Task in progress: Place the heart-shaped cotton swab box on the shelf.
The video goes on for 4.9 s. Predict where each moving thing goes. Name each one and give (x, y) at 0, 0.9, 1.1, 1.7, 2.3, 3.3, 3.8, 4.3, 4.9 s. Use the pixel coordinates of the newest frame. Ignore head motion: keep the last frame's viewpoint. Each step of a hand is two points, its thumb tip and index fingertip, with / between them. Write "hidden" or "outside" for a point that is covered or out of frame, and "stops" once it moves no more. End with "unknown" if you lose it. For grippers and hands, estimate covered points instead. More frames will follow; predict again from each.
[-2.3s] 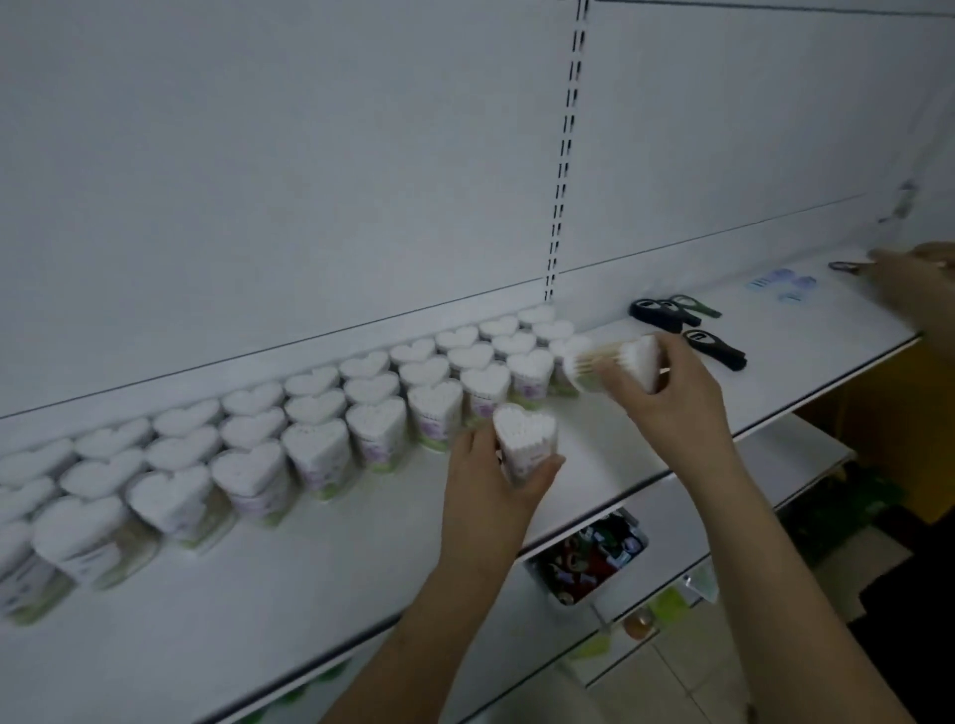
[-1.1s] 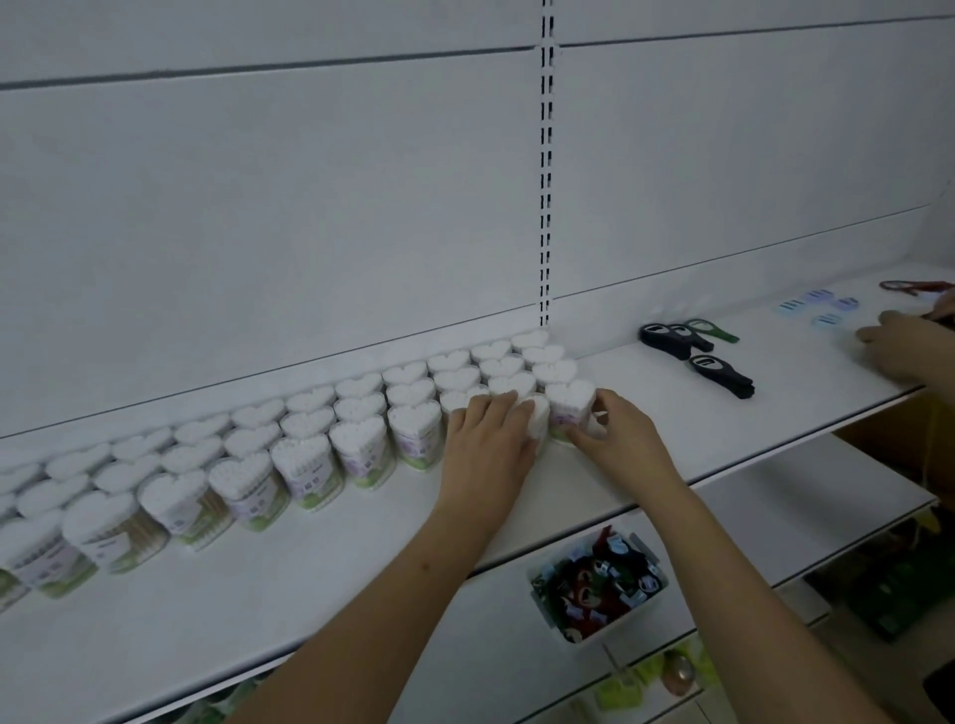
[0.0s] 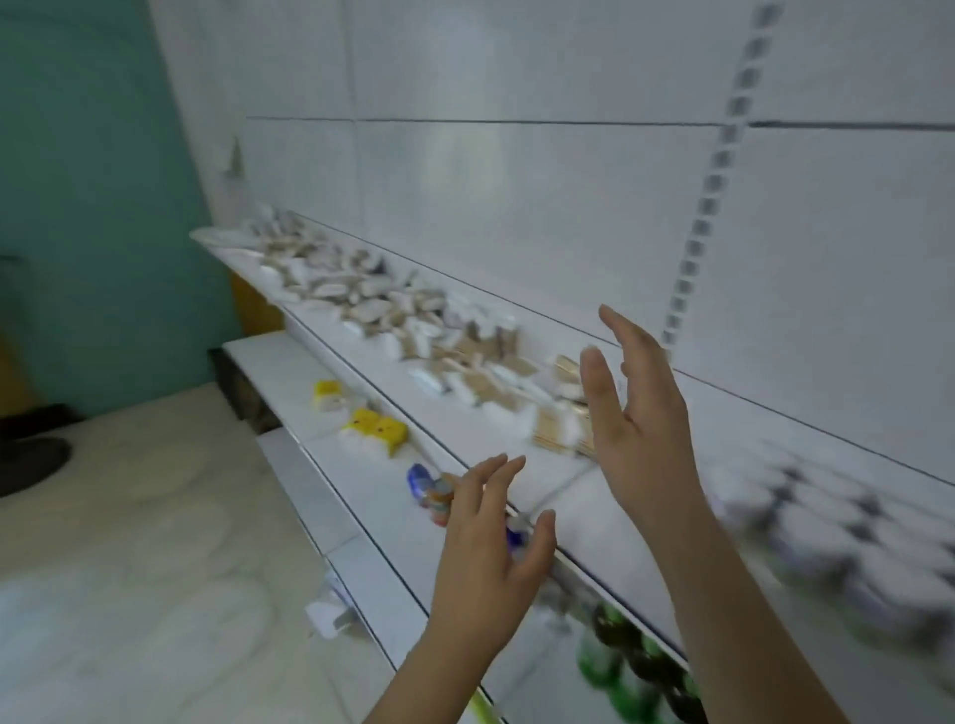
heart-shaped cotton swab box: hidden hidden hidden hidden (220, 187) (270, 210) (247, 192) (247, 202) (203, 252)
heart-shaped cotton swab box: hidden hidden hidden hidden (230, 191) (299, 229) (287, 195) (274, 191) (218, 230)
left hand: (550, 512)/(528, 455) (258, 330)/(248, 315) (219, 313)/(208, 300) (167, 262)/(169, 257) (211, 233)/(215, 229) (280, 216)/(287, 214) (257, 212)/(261, 191) (256, 208)/(269, 203) (210, 263)/(239, 251)
right hand: (595, 349)/(601, 305) (246, 226)/(257, 214) (215, 212)/(225, 204) (160, 197)/(174, 189) (229, 173)/(244, 168) (287, 228)/(301, 226) (279, 189)/(289, 197) (268, 184)/(280, 188) (218, 224)/(221, 222)

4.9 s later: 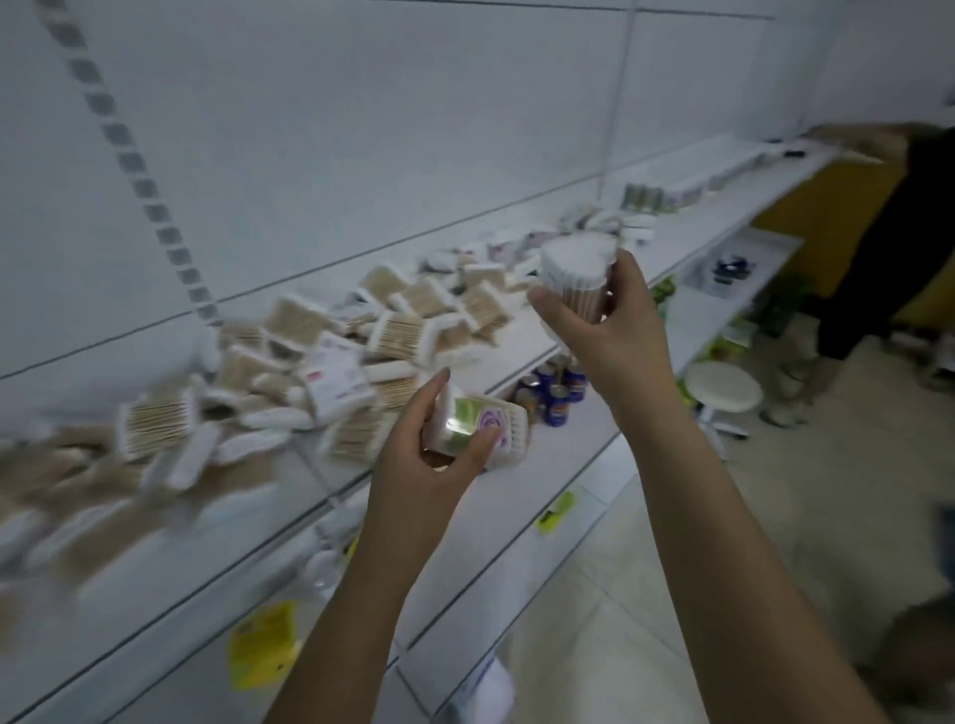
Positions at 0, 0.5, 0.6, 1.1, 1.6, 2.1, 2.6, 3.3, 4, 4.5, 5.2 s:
heart-shaped cotton swab box: (477, 427) (668, 309) (691, 284) (790, 240) (822, 199) (820, 143) (789, 143) (784, 161) (782, 157) (779, 155) (769, 155)
heart-shaped cotton swab box: (575, 279) (742, 237) (762, 218) (856, 199) (880, 179) (871, 143) (799, 151) (770, 170) (774, 165) (768, 165) (755, 165)
left hand: (492, 426)/(455, 366) (677, 313)/(646, 285) (699, 290)/(671, 264) (792, 247)/(765, 237) (818, 207)/(795, 207) (823, 140)/(801, 151) (789, 153)/(763, 161) (778, 169)/(746, 175) (773, 167)/(762, 156) (765, 174)/(760, 157) (756, 175)/(752, 160)
right hand: (532, 288)/(568, 259) (710, 234)/(740, 221) (731, 213)/(762, 199) (831, 195)/(858, 182) (865, 173)/(885, 163) (857, 137)/(873, 129) (799, 145)/(799, 143) (777, 172)/(771, 156) (780, 169)/(778, 157) (776, 162)/(774, 155) (764, 164)/(761, 156)

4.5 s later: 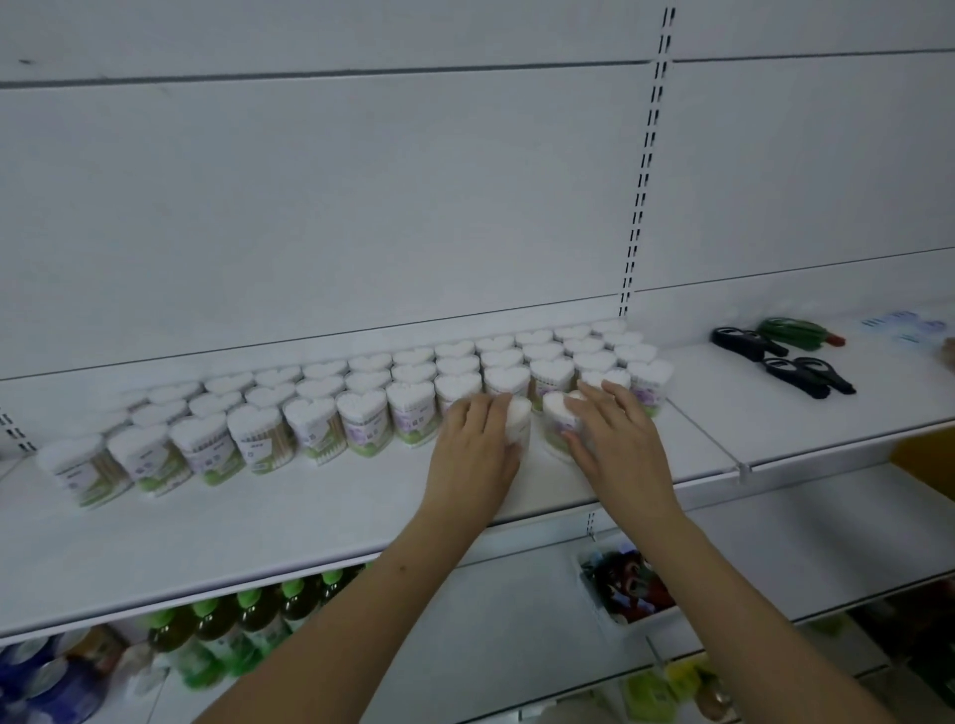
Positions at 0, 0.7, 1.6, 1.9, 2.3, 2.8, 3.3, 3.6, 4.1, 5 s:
left hand: (509, 449)/(501, 403) (513, 440)/(510, 400) (280, 508)/(240, 451) outside outside outside unknown
right hand: (571, 425)/(576, 403) (567, 414)/(565, 392) (221, 345)/(244, 310) outside outside unknown

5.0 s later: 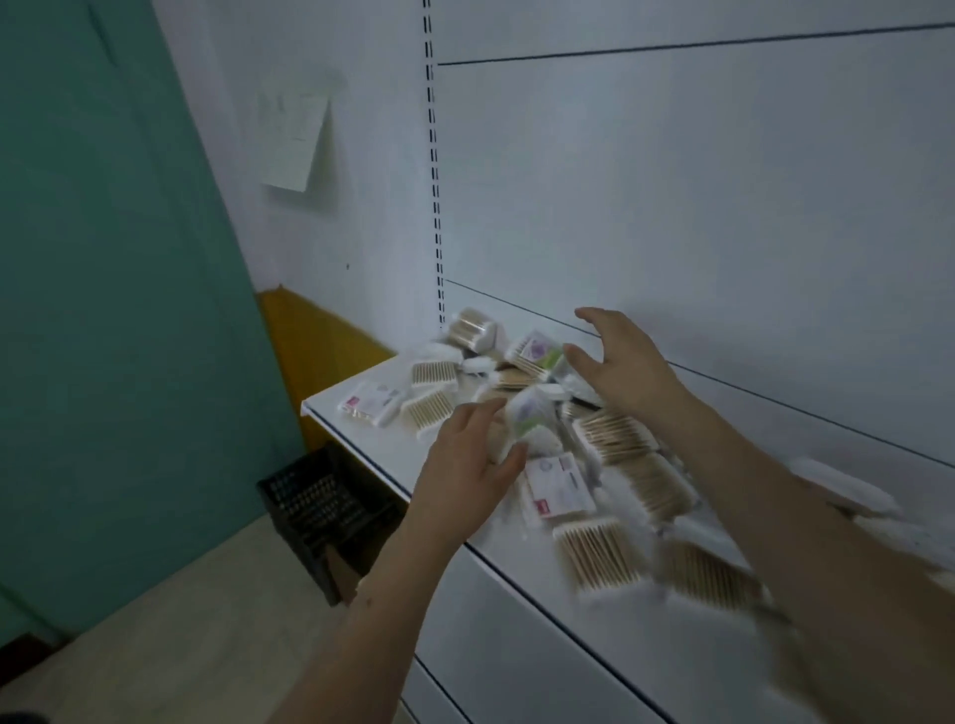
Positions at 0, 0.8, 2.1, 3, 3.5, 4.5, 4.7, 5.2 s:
heart-shaped cotton swab box: (533, 419) (521, 414) outside hidden hidden hidden hidden hidden
heart-shaped cotton swab box: (536, 354) (522, 335) hidden hidden hidden hidden hidden hidden
left hand: (526, 439)/(509, 395) (537, 440)/(531, 389) outside unknown
right hand: (567, 349)/(578, 314) (519, 357)/(524, 302) unknown

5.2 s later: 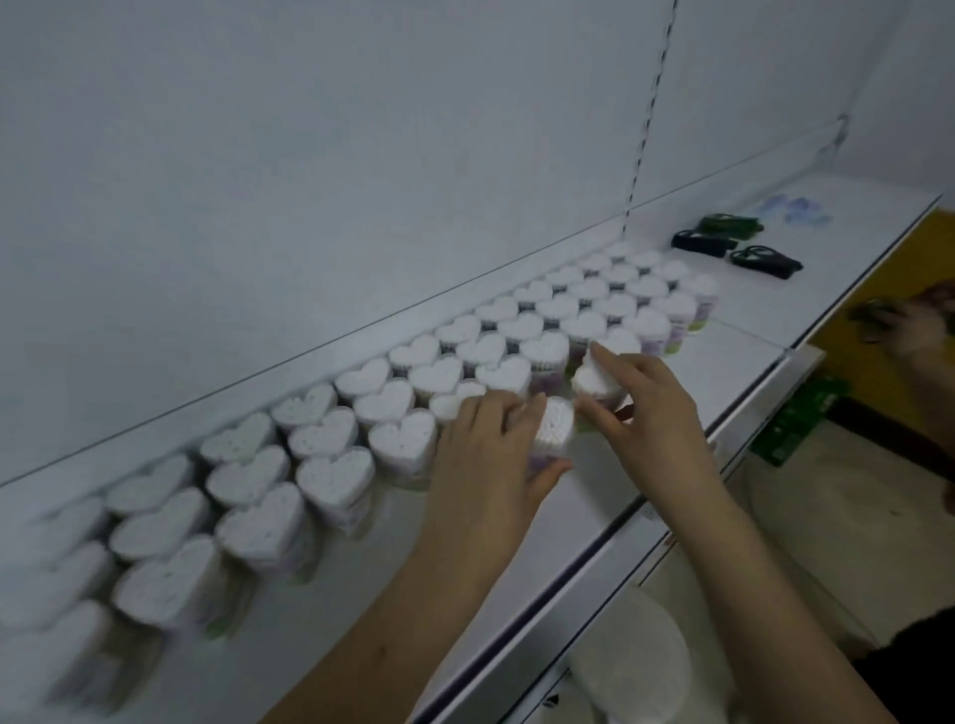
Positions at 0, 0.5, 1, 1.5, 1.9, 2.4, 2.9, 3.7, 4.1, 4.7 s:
heart-shaped cotton swab box: (549, 431) (542, 414) (539, 409) (534, 415) (534, 415) hidden hidden hidden hidden hidden
heart-shaped cotton swab box: (600, 385) (577, 386) (573, 383) (593, 368) hidden hidden hidden hidden hidden hidden
left hand: (564, 462)/(538, 401) (548, 434)/(524, 388) (544, 428)/(521, 380) (530, 428)/(490, 379) (279, 539)/(224, 489) unknown
right hand: (578, 400)/(593, 345) (583, 407)/(583, 362) (580, 401)/(578, 359) (567, 330)/(567, 285) (168, 386)/(171, 304) unknown

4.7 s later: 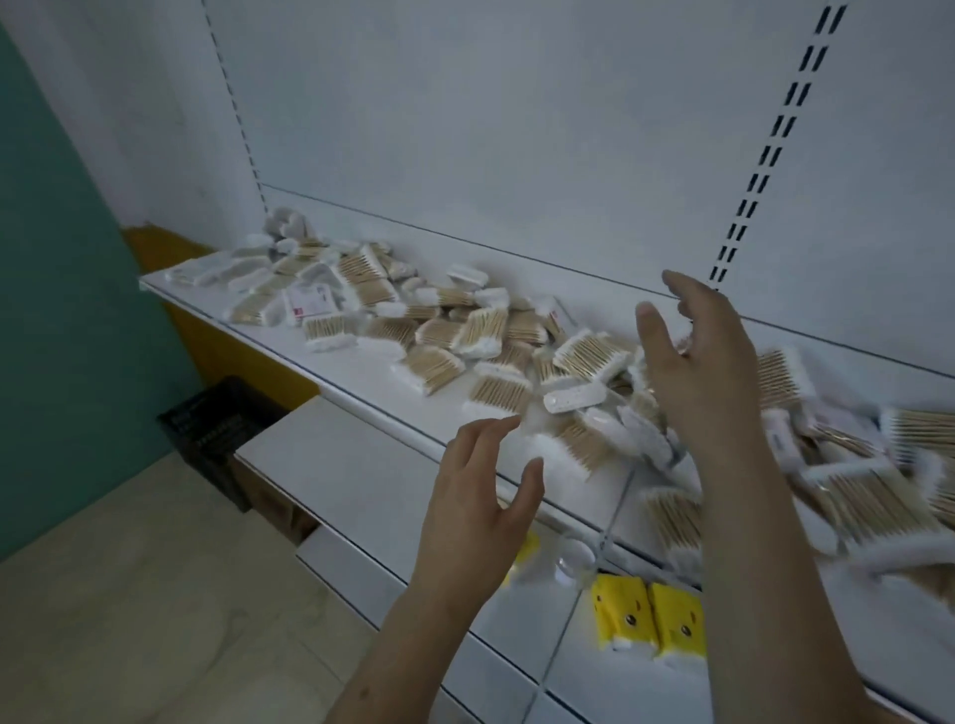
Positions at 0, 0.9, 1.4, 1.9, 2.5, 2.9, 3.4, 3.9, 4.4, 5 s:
heart-shaped cotton swab box: (285, 224) (285, 224) (285, 224) (277, 210) (291, 179) (363, 189) (494, 227) (591, 276) (580, 223) (829, 328)
heart-shaped cotton swab box: hidden (665, 338) (665, 338) (665, 338) (665, 338) (665, 338) (665, 338) (671, 341) (685, 275) outside
left hand: (539, 460)/(524, 419) (351, 280)/(357, 263) (260, 227)/(263, 211) (303, 215)/(280, 208) (306, 189)/(299, 170) (375, 215)/(381, 170) (503, 263)/(521, 204) (599, 315)/(621, 251) (592, 249)/(604, 201) (851, 365)/(898, 297)
right hand: (648, 304)/(666, 271) (425, 250)/(451, 231) (314, 230)/(339, 210) (314, 268)/(347, 242) (318, 238)/(345, 215) (384, 280)/(412, 259) (523, 335)/(567, 310) (640, 350)/(703, 337) (655, 281)/(718, 270) outside

